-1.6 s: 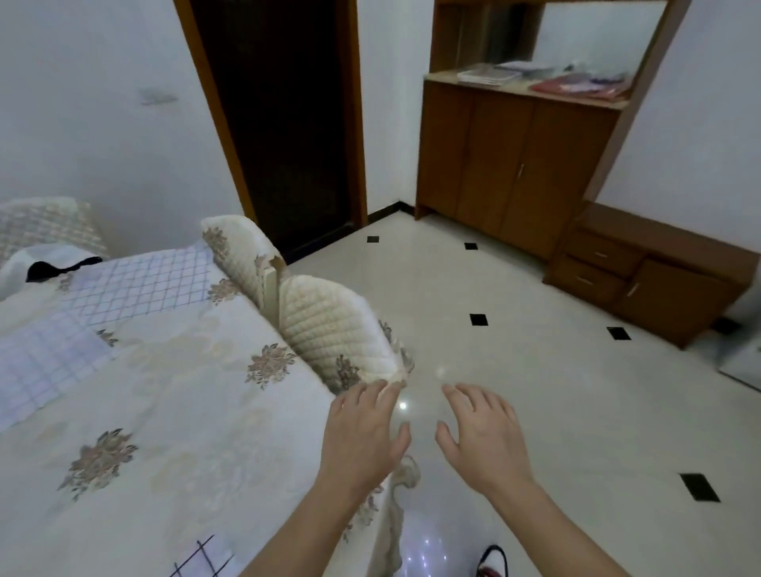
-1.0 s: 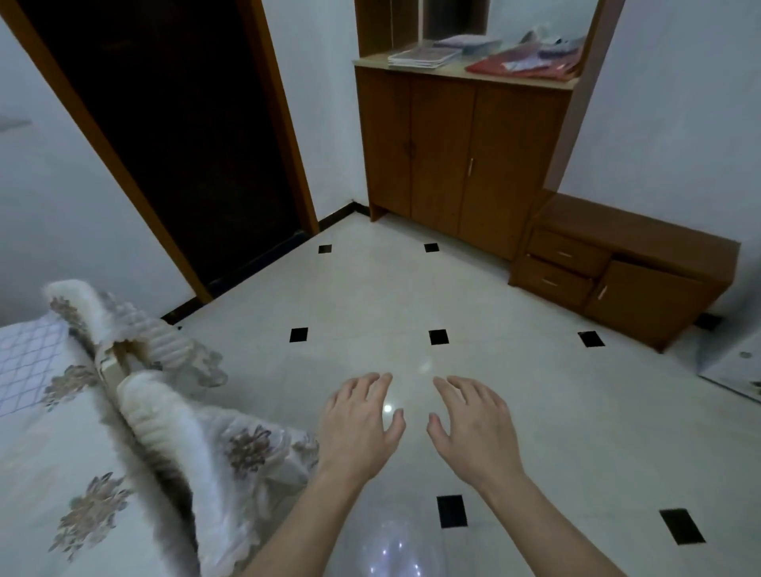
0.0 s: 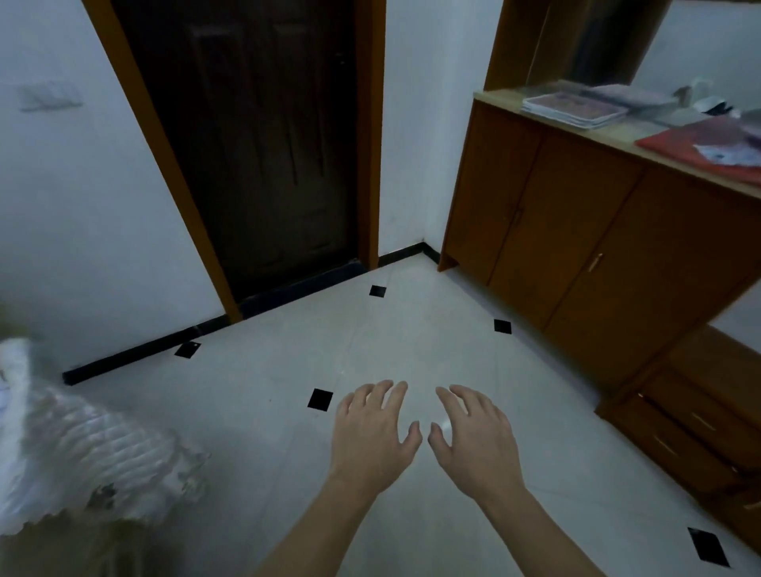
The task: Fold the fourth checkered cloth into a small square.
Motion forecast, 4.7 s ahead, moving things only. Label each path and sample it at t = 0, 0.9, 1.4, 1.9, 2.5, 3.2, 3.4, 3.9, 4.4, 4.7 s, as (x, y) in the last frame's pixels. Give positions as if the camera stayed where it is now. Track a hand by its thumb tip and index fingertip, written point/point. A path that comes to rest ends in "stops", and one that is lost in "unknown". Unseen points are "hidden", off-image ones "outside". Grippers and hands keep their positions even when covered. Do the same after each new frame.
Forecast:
left hand: (416, 427)/(401, 395) (277, 256)/(258, 252) (138, 288)/(106, 292) outside outside outside outside outside outside outside
right hand: (432, 434)/(443, 402) (285, 253)/(278, 243) (158, 300)/(137, 288) outside outside outside outside outside outside outside

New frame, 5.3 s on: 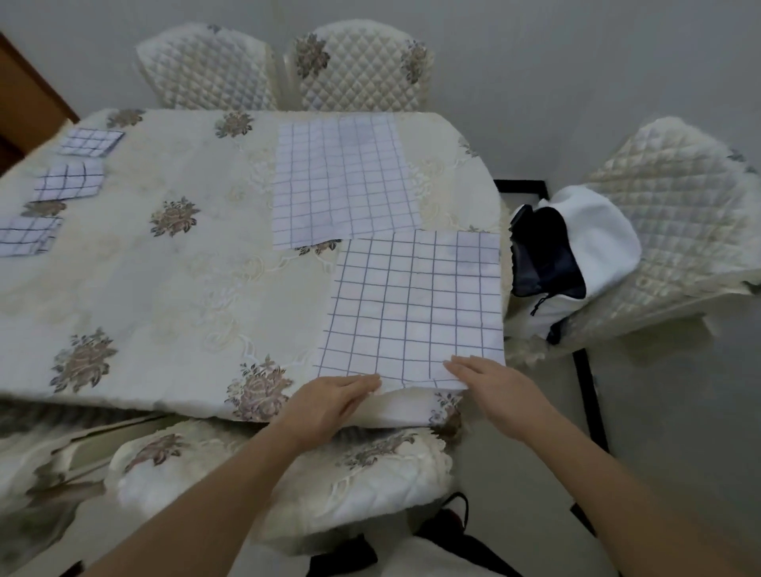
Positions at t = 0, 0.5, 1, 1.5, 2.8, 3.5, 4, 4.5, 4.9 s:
white checkered cloth with black grid lines: (415, 308) (397, 335) (394, 318) (392, 314) (386, 302) stops
left hand: (369, 393)/(380, 381) (374, 415)/(383, 405) (346, 277)/(350, 280) (333, 266)/(335, 263) (402, 345)/(392, 316) (357, 323)/(345, 296) (376, 338)/(362, 307) (364, 343)/(347, 311) (376, 284)/(359, 256)
right hand: (483, 386)/(446, 353) (464, 390)/(432, 367) (430, 270)/(420, 266) (421, 254)/(421, 238) (435, 338)/(425, 313) (422, 298)/(429, 268) (420, 323)/(431, 289) (429, 321)/(443, 287) (391, 278)/(402, 251)

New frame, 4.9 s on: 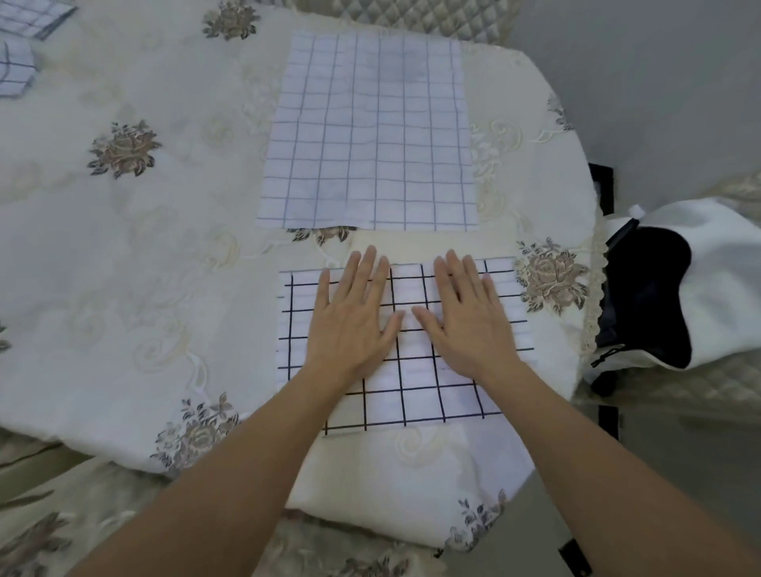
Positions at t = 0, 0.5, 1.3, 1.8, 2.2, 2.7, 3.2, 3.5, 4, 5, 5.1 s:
white checkered cloth with black grid lines: (405, 343) (405, 343) (405, 343) (405, 343) (405, 343) (405, 343) (405, 343) (405, 343) (416, 348) (466, 344) (475, 340)
left hand: (398, 310)/(379, 261) (398, 359)/(375, 301) (368, 367)/(349, 315) (365, 351)/(346, 300) (384, 369)/(365, 313) (370, 372)/(357, 319) (418, 344)/(422, 300) (486, 330)/(513, 310) (499, 326)/(523, 324) (551, 293)/(555, 296) (560, 283)/(561, 285)
right hand: (422, 305)/(444, 262) (432, 341)/(463, 291) (438, 351)/(460, 303) (435, 340)/(458, 292) (422, 351)/(447, 298) (456, 363)/(481, 311) (504, 352)/(521, 309) (529, 364)/(548, 330) (512, 359)/(539, 354) (577, 319)/(587, 306) (594, 310)/(596, 290)

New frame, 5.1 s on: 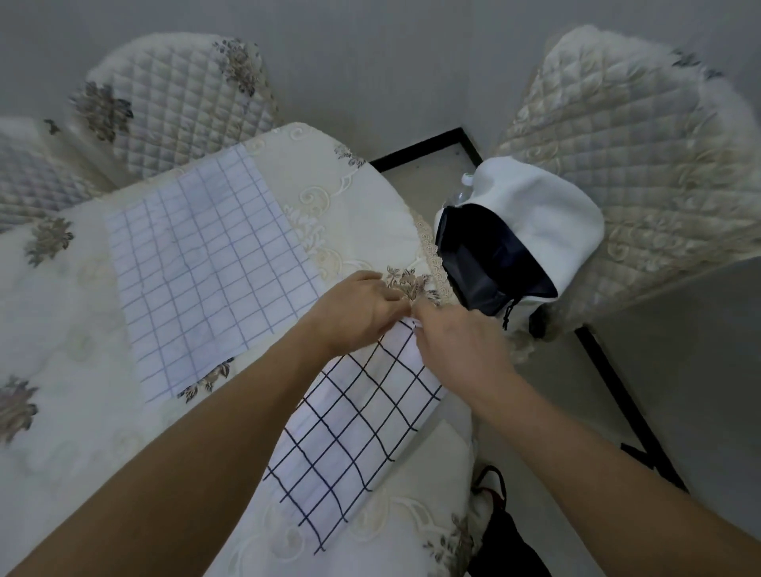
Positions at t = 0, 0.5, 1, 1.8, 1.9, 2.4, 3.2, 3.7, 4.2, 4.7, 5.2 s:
white checkered cloth with black grid lines: (348, 414) (259, 499) (262, 514) (254, 482) (260, 477) stops
left hand: (395, 315)/(400, 313) (281, 393)/(297, 386) (288, 422)/(304, 414) (222, 471)/(238, 449) (219, 464)/(237, 443) (207, 481)/(227, 436) (257, 514)/(225, 464) (269, 537)/(239, 480) (298, 436)/(297, 384) (263, 467)/(240, 418) (276, 522)/(247, 472)
right hand: (427, 325)/(419, 308) (301, 457)/(330, 397) (332, 488)/(332, 454) outside/(233, 542) (248, 573)/(239, 537) outside/(233, 529) (254, 512)/(274, 442) (262, 510)/(284, 438) (266, 509)/(298, 440) (272, 521)/(304, 447) (277, 506)/(302, 434)

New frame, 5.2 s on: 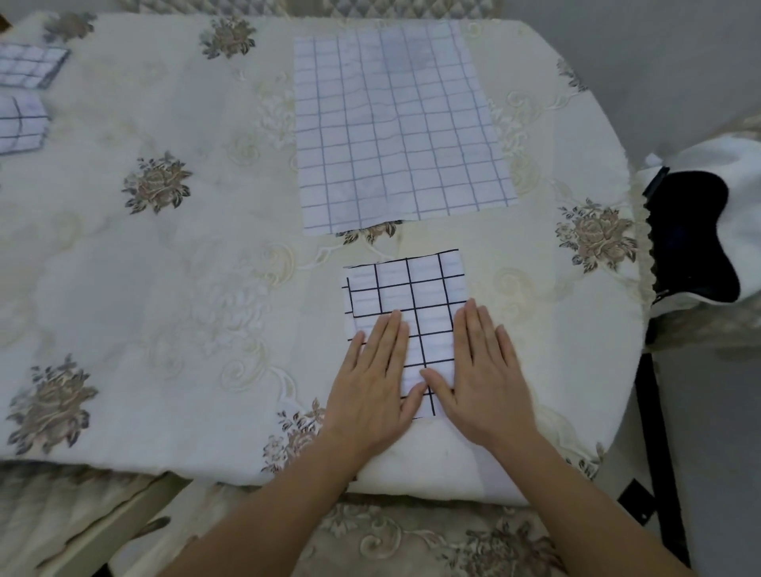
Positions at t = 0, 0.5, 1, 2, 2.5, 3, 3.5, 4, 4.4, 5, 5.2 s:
white checkered cloth with black grid lines: (415, 335) (415, 335) (415, 335) (415, 340) (415, 344) (409, 298) (413, 322) (408, 339) stops
left hand: (420, 380)/(400, 326) (417, 340)/(393, 291) (421, 344)/(389, 295) (402, 281)/(388, 260) (398, 285)/(388, 258) (391, 228)/(390, 236) (398, 320)/(410, 308) (411, 376)/(405, 352) (412, 332)/(398, 292) (396, 350)/(366, 301) (382, 332)/(364, 289)
right hand: (429, 366)/(466, 315) (428, 333)/(451, 286) (429, 340)/(450, 287) (419, 270)/(412, 242) (415, 287)/(420, 268) (413, 228)/(419, 219) (448, 313)/(428, 295) (434, 374)/(428, 336) (436, 332)/(427, 309) (420, 330)/(438, 276) (413, 323)/(427, 276)

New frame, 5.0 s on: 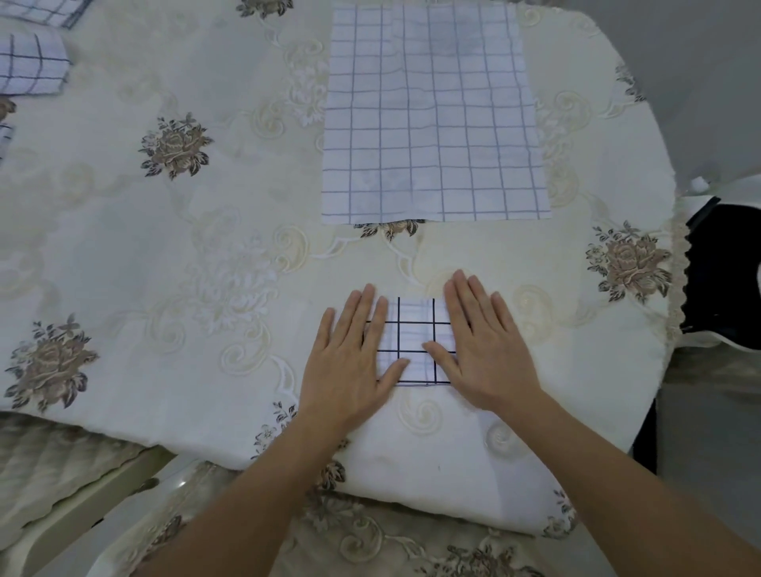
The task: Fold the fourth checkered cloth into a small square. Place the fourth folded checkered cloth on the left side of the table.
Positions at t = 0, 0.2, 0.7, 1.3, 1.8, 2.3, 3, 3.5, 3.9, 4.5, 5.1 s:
white checkered cloth with black grid lines: (415, 341) (415, 341) (415, 341) (415, 341) (415, 341) (410, 339) (426, 340) (432, 338) (435, 337) (401, 495) outside
left hand: (401, 357)/(378, 301) (390, 336)/(378, 289) (385, 352)/(363, 299) (414, 345)/(378, 301) (404, 384)/(379, 395) (415, 381)/(417, 398) (419, 373)/(424, 382) (425, 363)/(416, 372) (425, 381)/(461, 396) outside outside
right hand: (430, 339)/(456, 285) (424, 332)/(445, 284) (418, 350)/(438, 295) (455, 367)/(454, 302) (463, 321)/(449, 291) (419, 309)/(435, 306) (448, 311)/(480, 315) (455, 304)/(482, 311) (471, 293)/(507, 301) (433, 466)/(470, 490) outside

